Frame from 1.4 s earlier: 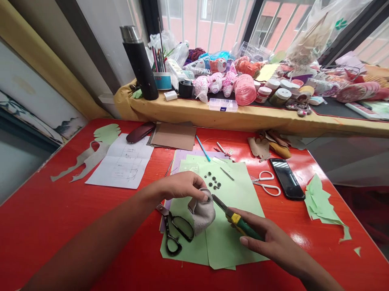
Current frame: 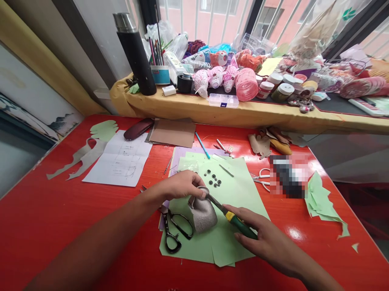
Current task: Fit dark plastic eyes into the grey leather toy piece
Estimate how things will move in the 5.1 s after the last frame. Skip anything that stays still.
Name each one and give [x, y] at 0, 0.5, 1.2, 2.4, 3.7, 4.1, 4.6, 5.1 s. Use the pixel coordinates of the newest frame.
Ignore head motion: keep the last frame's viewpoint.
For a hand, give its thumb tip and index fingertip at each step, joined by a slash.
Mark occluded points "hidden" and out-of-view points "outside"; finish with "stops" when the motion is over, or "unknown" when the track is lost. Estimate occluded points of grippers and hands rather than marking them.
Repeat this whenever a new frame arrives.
grey leather toy piece: [204, 213] [203, 213] [201, 214] [197, 213] [219, 254] [206, 256] [206, 254] [215, 249]
green and yellow pliers: [230, 216] [229, 218] [226, 217] [224, 215] [239, 191] [232, 195] [244, 202] [243, 192]
dark round plastic eye: hidden hidden hidden hidden [220, 236] [213, 241] [210, 247] [215, 234]
left hand: [204, 198]/[204, 196] [203, 198]/[204, 196] [205, 196]/[200, 199] [200, 196]/[197, 197] [221, 235]/[222, 238] [214, 241]/[209, 244] [211, 245]/[212, 251] [217, 234]/[215, 236]
right hand: [233, 232]/[222, 204] [234, 233]/[221, 204] [231, 233]/[220, 204] [230, 231]/[219, 206] [235, 198]/[231, 201] [234, 208]/[227, 204] [253, 225]/[230, 213] [244, 209]/[228, 185]

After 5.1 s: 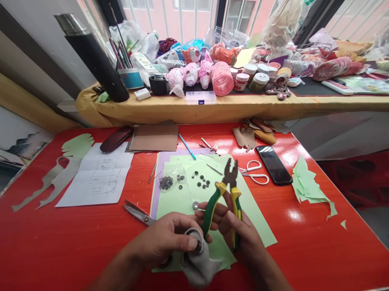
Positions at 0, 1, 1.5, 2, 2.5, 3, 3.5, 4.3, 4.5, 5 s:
grey leather toy piece: [198, 262] [180, 201] [176, 203] [177, 202] [180, 203] [184, 203] stops
green and yellow pliers: [227, 191] [217, 207] [216, 209] [217, 211] [217, 210] [215, 208] stops
dark round plastic eye: [198, 244] [186, 186] [184, 190] [186, 190] hidden hidden hidden hidden hidden hidden
left hand: [198, 244]/[201, 244] [188, 186]/[186, 188] [184, 190]/[183, 191] [187, 191]/[186, 192] [188, 190]/[187, 192] [187, 188]/[189, 189] stops
right hand: [228, 210]/[214, 185] [218, 225]/[211, 199] [219, 223]/[213, 198] [220, 226]/[213, 201] [219, 225]/[213, 201] [217, 224]/[211, 199] [215, 224]/[210, 198] [217, 221]/[210, 200] [217, 221]/[210, 205] [215, 221]/[210, 212]

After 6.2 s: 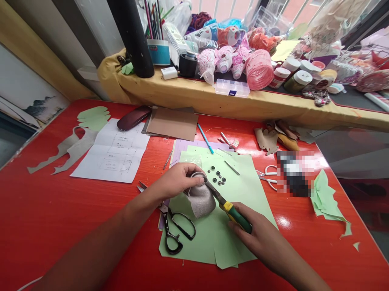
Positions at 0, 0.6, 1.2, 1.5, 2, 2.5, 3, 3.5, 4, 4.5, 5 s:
grey leather toy piece: [201, 198] [198, 200] [230, 264] [225, 258] [217, 267] [200, 225] [213, 216] [219, 222] [219, 223] [220, 221] [219, 226]
green and yellow pliers: [227, 207] [237, 214] [242, 183] [247, 188] [255, 212] [256, 207] [247, 204] [251, 201] stops
dark round plastic eye: hidden [199, 181] [227, 232] [226, 232] [227, 254] [203, 209] [217, 200] [224, 205] [224, 207] [237, 208] [225, 212]
left hand: [205, 182]/[205, 179] [205, 184]/[201, 182] [231, 234]/[227, 227] [229, 234]/[226, 228] [232, 259]/[226, 252] [214, 213]/[210, 211] [222, 201]/[215, 199] [227, 205]/[222, 203] [225, 209]/[227, 204] [221, 204]/[223, 200] [223, 208]/[225, 200]
right hand: [231, 220]/[225, 215] [239, 226]/[236, 227] [239, 194]/[227, 185] [238, 199]/[231, 202] [245, 225]/[240, 233] [259, 218]/[250, 222] [261, 210]/[256, 204] [232, 208]/[229, 211] [229, 206]/[229, 211] [240, 208]/[241, 214] [230, 211]/[229, 217]

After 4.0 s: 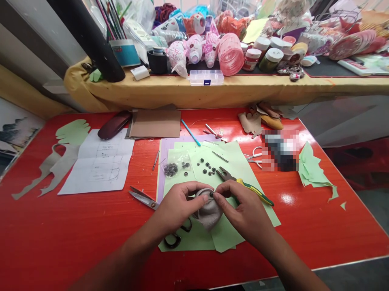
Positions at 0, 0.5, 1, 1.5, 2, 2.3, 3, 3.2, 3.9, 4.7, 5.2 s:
grey leather toy piece: [208, 210] [209, 209] [209, 212] [210, 214] [211, 213] [210, 214] [205, 215] [205, 215] [206, 218] [203, 214] [203, 210]
dark round plastic eye: [211, 194] [223, 192] [213, 199] [213, 200] hidden hidden hidden hidden hidden [207, 192] [214, 181]
left hand: [212, 195]/[215, 191] [209, 192]/[211, 188] [210, 196]/[213, 188] [210, 200]/[214, 194] [208, 202]/[214, 199] [205, 201]/[208, 198] [204, 201]/[207, 202] [203, 201]/[207, 202] [200, 199]/[202, 198] [199, 196]/[196, 196] [195, 195]/[195, 194]
right hand: [217, 193]/[217, 197] [225, 192]/[227, 198] [217, 197]/[218, 203] [216, 200]/[220, 207] [216, 201]/[211, 199] [213, 200]/[210, 201] [211, 201]/[208, 203] [210, 201]/[207, 203] [207, 198]/[203, 198] [210, 193]/[203, 192] [218, 184]/[213, 177]

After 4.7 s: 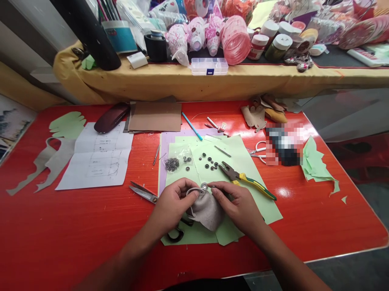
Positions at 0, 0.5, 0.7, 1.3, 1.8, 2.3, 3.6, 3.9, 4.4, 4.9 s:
grey leather toy piece: [206, 209] [206, 205] [206, 206] [204, 210] [205, 213] [212, 222] [205, 220] [206, 222] [210, 227] [209, 230]
dark round plastic eye: [210, 187] [217, 176] stops
left hand: [202, 192]/[199, 191] [198, 190]/[197, 189] [198, 190]/[196, 189] [198, 192]/[199, 190] [203, 194]/[205, 192] [206, 199]/[205, 199] [201, 201]/[199, 200] [203, 200]/[200, 200] [204, 204]/[201, 203] [204, 204]/[202, 204]
right hand: [214, 189]/[206, 187] [220, 179]/[215, 172] [217, 183]/[211, 178] [203, 195]/[198, 195] [206, 192]/[204, 197] [208, 194]/[208, 202] [203, 200]/[204, 203] [202, 200]/[204, 204] [203, 203]/[208, 205] [202, 205]/[208, 207]

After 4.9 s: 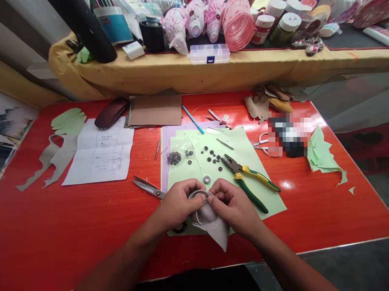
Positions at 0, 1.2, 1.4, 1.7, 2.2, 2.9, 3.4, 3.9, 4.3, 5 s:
grey leather toy piece: [211, 221] [216, 229] [213, 223] [210, 227] [213, 226] [212, 222] [208, 216] [204, 220] [213, 231] [205, 232]
left hand: [207, 197]/[204, 197] [206, 203]/[205, 203] [207, 199]/[205, 200] [204, 202]/[203, 203] [204, 198]/[202, 199] [207, 195]/[205, 196] [205, 194]/[204, 194] [203, 204]/[202, 202] [210, 205]/[206, 203] [204, 211]/[205, 211]
right hand: [204, 197]/[211, 200] [206, 203]/[212, 205] [206, 199]/[212, 202] [206, 202]/[211, 206] [203, 197]/[211, 201] [203, 198]/[209, 198] [204, 194]/[209, 197] [206, 199]/[208, 205] [207, 201]/[212, 206] [209, 208]/[209, 214]

